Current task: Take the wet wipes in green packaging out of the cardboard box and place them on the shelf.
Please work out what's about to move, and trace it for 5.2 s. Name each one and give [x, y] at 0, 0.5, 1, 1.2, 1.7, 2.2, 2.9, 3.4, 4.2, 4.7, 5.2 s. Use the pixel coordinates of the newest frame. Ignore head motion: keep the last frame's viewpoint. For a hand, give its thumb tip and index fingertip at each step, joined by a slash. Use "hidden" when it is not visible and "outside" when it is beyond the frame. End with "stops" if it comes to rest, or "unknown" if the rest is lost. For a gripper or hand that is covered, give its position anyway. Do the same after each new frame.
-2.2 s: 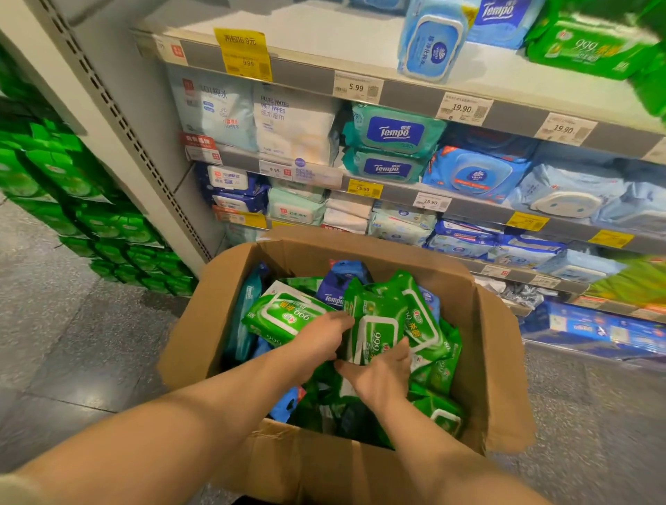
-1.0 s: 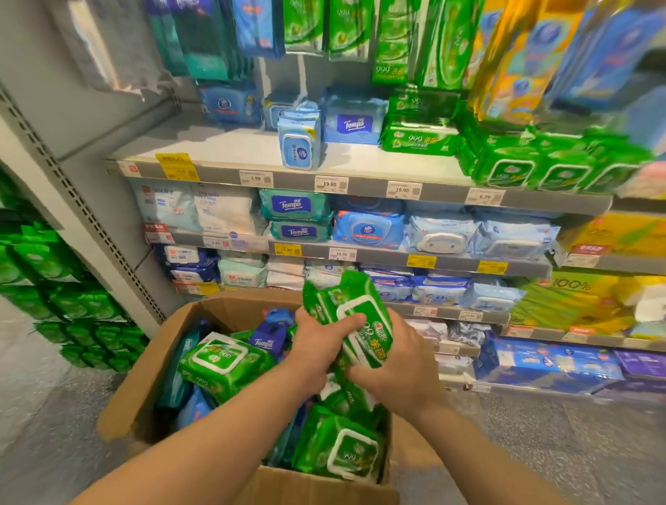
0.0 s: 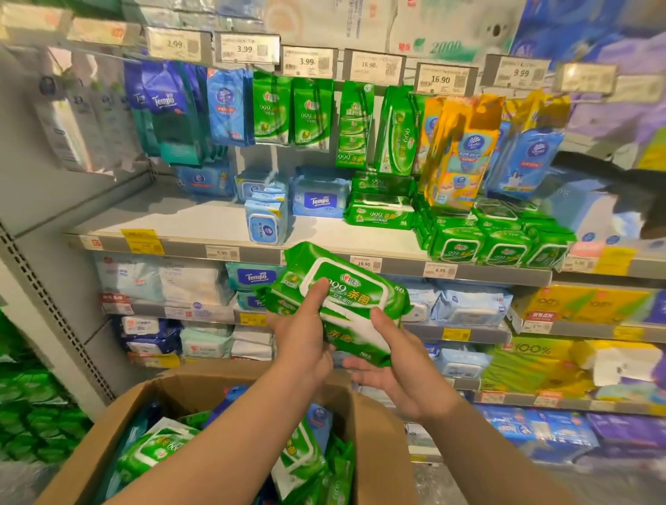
green wet wipes pack with white lid: [339, 299] [371, 233] [369, 216] [369, 210] [374, 204] [379, 203] [380, 202] [382, 198] [380, 192] stops
left hand: [329, 283]/[294, 293] [343, 218]/[345, 228] [351, 204]/[350, 211] [353, 195]/[344, 207] [357, 193]/[354, 200] [361, 189]/[356, 198] [363, 204]/[356, 200] [364, 193]/[356, 191] [363, 193]/[364, 196] [335, 188]/[349, 196] [268, 221]/[298, 226]
right hand: [367, 315]/[363, 318] [404, 237]/[408, 241] [396, 219]/[407, 219] [395, 210]/[413, 221] [402, 199]/[406, 217] [403, 198]/[405, 211] [400, 206]/[402, 216] [398, 204]/[400, 210] [397, 207]/[407, 203] [388, 213]/[390, 202] [354, 239]/[351, 222]

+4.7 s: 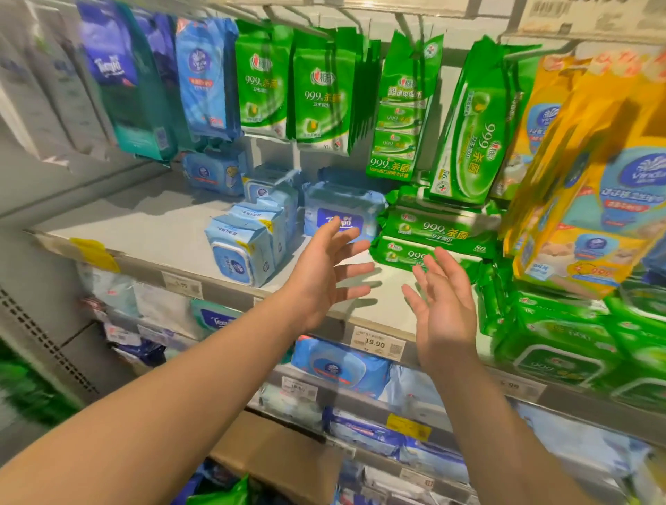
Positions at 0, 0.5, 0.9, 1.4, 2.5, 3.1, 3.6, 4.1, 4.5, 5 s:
green wet wipes pack with white lid: [229, 496] [229, 496] [229, 496] [229, 496] outside outside outside outside outside [316, 470]
left hand: [338, 220]/[364, 233] [175, 285]/[249, 287] [67, 382]/[153, 370] [78, 501]/[134, 497] outside outside outside outside outside [276, 457]/[251, 416]
right hand: [427, 272]/[435, 251] [340, 328]/[345, 292] [244, 413]/[259, 366] outside/[213, 463] outside outside outside outside outside outside/[357, 488]

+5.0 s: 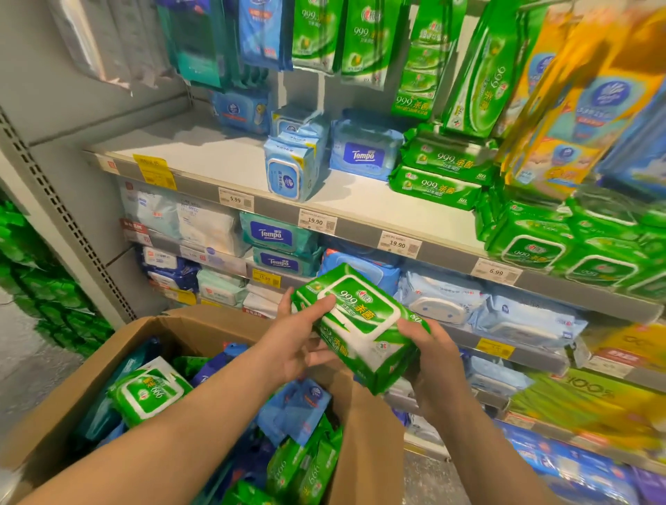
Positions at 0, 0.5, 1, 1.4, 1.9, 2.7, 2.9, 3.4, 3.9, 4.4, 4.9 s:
green wet wipes pack with white lid: [359, 324] [401, 260] [422, 208] [425, 201] [430, 211] [432, 212] [433, 207] [435, 203] stops
left hand: [338, 304]/[309, 290] [379, 244]/[351, 237] [405, 199]/[373, 191] [400, 206]/[384, 186] [405, 208]/[385, 194] [409, 228]/[402, 219] [416, 222]/[405, 211] [418, 220]/[410, 205] [424, 246]/[410, 217] [333, 271]/[317, 229] [208, 319]/[196, 272]
right hand: [395, 327]/[395, 321] [452, 265]/[444, 255] [437, 239]/[475, 206] [459, 218]/[483, 209] [463, 231]/[483, 221] [455, 245]/[458, 230] [444, 247]/[458, 228] [439, 233]/[459, 223] [427, 237]/[438, 219] [362, 259]/[379, 226] [249, 307]/[276, 264]

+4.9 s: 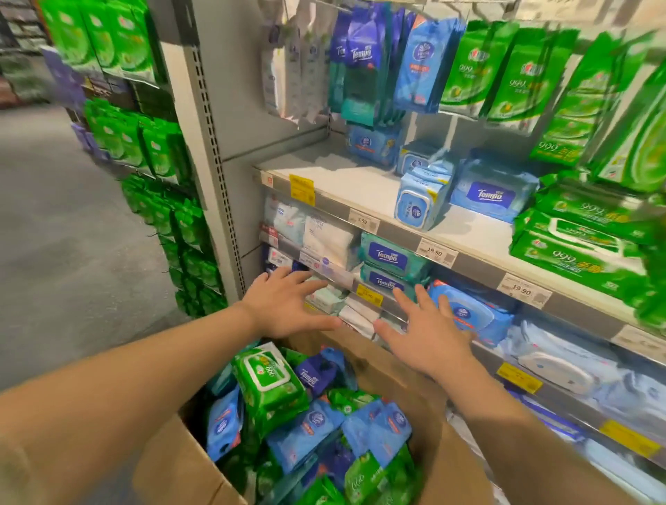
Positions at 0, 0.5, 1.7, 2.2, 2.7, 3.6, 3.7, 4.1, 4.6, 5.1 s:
green wet wipes pack with white lid: [270, 384] [270, 384] [268, 379] [266, 383] [265, 389] [338, 355] [349, 352] [381, 344] [429, 338] [505, 300]
left hand: [341, 319]/[328, 278] [275, 335]/[265, 304] [253, 364]/[250, 385] [268, 383]/[258, 391] [266, 388]/[253, 387] [332, 361]/[323, 350] [341, 357]/[335, 345] [377, 348]/[372, 330] [422, 342]/[420, 324] [468, 286]/[465, 287]
right hand: [374, 318]/[397, 285] [306, 339]/[331, 304] [281, 392]/[288, 377] [279, 406]/[283, 396] [290, 413]/[288, 402] [374, 353]/[371, 362] [380, 342]/[372, 354] [416, 325]/[392, 333] [463, 325]/[445, 328] [544, 302]/[524, 300]

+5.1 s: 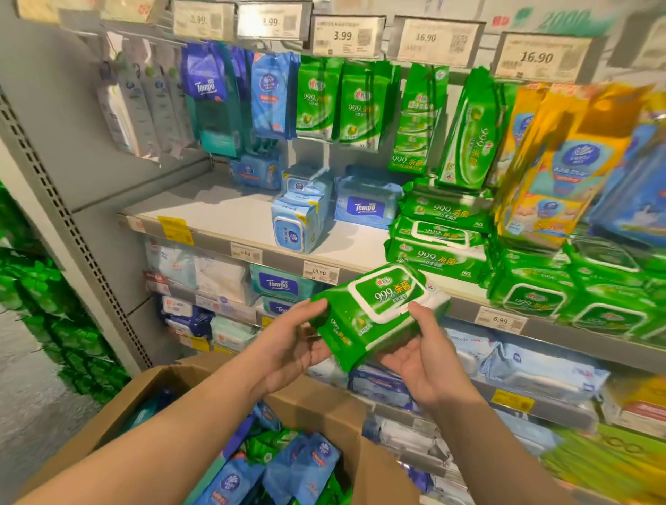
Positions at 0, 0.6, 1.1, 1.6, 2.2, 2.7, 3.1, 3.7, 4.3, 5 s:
green wet wipes pack with white lid: [379, 309] [422, 260] [435, 233] [445, 228] [445, 221] [448, 219] [427, 224] stops
left hand: [332, 308]/[337, 307] [397, 269]/[392, 257] [405, 235]/[405, 228] [422, 229]/[415, 214] [417, 224]/[406, 216] [412, 217]/[386, 216] [355, 265]/[354, 281] [232, 414]/[232, 382] outside/[200, 468] outside
right hand: [404, 306]/[390, 307] [436, 262]/[427, 269] [453, 246]/[440, 255] [454, 251]/[451, 260] [459, 249]/[454, 254] [461, 247]/[448, 254] [401, 287]/[395, 301] [280, 407]/[284, 379] outside/[249, 459] outside

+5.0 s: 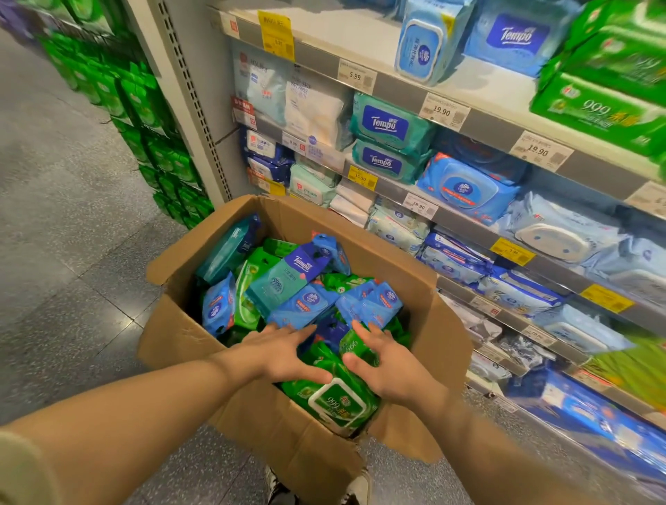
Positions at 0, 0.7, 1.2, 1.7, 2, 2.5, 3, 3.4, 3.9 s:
green wet wipes pack with white lid: [331, 394] [331, 394] [331, 394] [334, 393] [335, 388] [337, 356] [347, 317] [342, 277] [374, 236]
left hand: [334, 377]/[314, 322] [348, 380]/[320, 329] [328, 388]/[318, 346] [341, 395]/[322, 352] [341, 390]/[329, 353] [338, 360]/[327, 322] [335, 318]/[322, 282] [325, 276]/[312, 244] [345, 215]/[343, 198]
right hand: [344, 356]/[354, 319] [346, 356]/[354, 323] [352, 361]/[359, 332] [352, 387]/[361, 343] [351, 382]/[358, 345] [352, 357]/[360, 335] [365, 313]/[385, 299] [395, 259]/[404, 256] [425, 233]/[421, 228]

